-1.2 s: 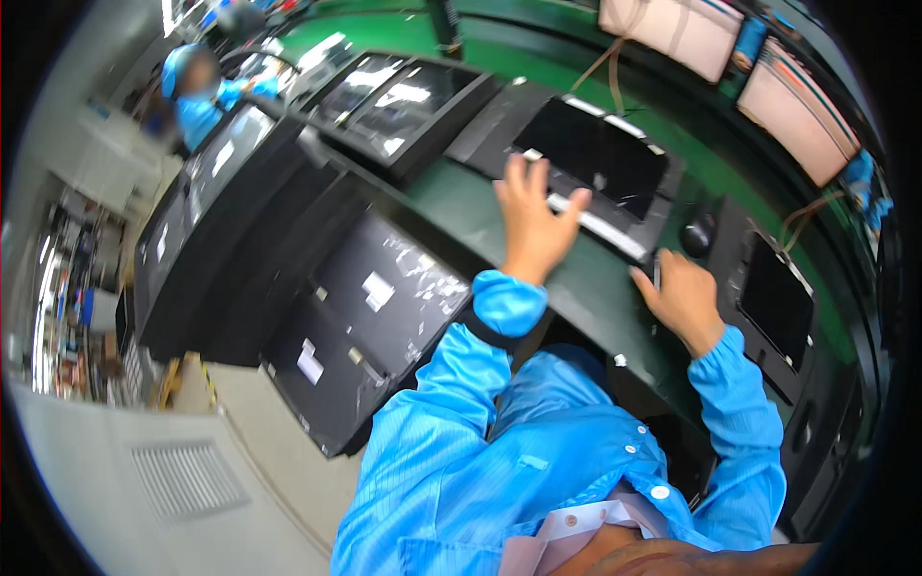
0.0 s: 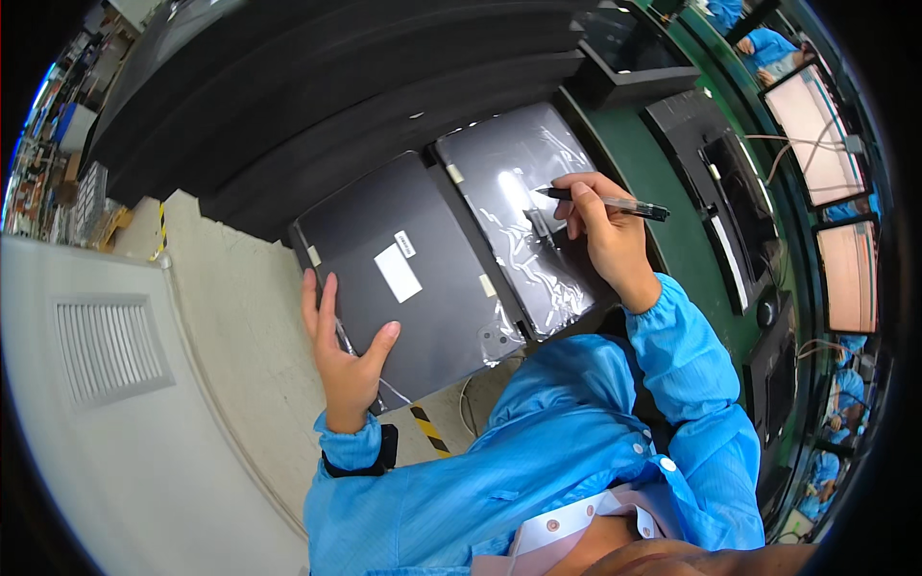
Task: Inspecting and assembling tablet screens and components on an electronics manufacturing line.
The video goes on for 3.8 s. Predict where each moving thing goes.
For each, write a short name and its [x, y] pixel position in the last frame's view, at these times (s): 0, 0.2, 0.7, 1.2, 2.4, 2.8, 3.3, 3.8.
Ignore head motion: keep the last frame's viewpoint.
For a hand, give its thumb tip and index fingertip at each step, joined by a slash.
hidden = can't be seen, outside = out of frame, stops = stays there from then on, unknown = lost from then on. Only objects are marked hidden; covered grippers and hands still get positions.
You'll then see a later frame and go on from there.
black pen: [605, 202] [483, 229] [530, 231] [730, 328] [726, 342] stops
black foam tray cover: hidden hidden hidden hidden [564, 292] [616, 446] [542, 297] [723, 374]
left hand: [393, 326]/[335, 276] [401, 324]/[345, 274] [408, 316]/[355, 265] [530, 380]/[526, 320] [518, 293]/[517, 283] [354, 478]/[345, 437] [400, 364]/[314, 328] [657, 482]/[683, 434]
right hand: [569, 189]/[549, 190] [444, 227]/[438, 229] [487, 217]/[476, 217] [722, 336]/[735, 335] [695, 373]/[702, 366] [661, 413]/[706, 368] [596, 319]/[640, 256] [676, 352]/[703, 308]

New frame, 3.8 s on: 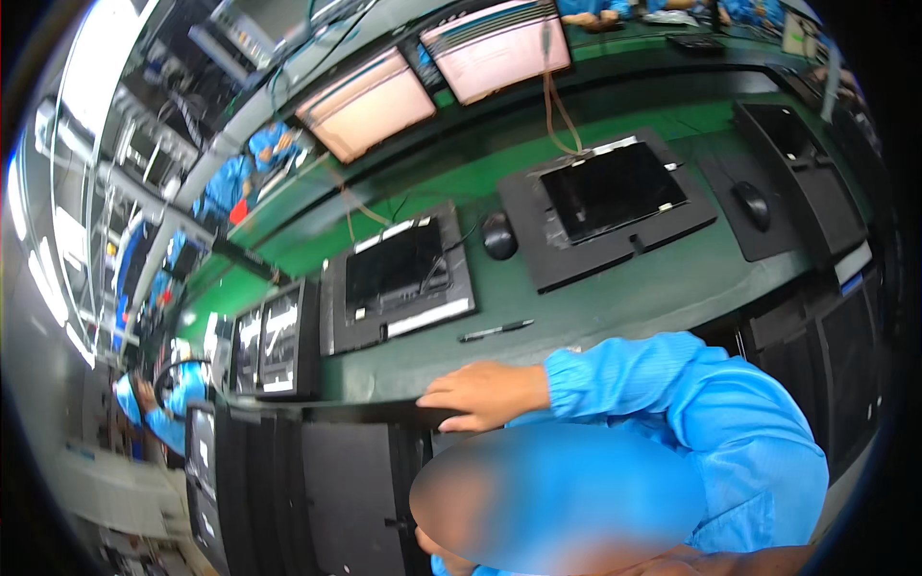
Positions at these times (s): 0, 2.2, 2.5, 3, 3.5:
left hand: [492, 517]/[464, 482] [613, 339]/[615, 326] [609, 333]/[610, 321] [581, 336]/[585, 327] [595, 329]/[597, 321]
right hand: [447, 432]/[418, 401] [736, 222]/[736, 192] [739, 216]/[740, 186] [812, 176]/[821, 193] [850, 373]/[865, 364]

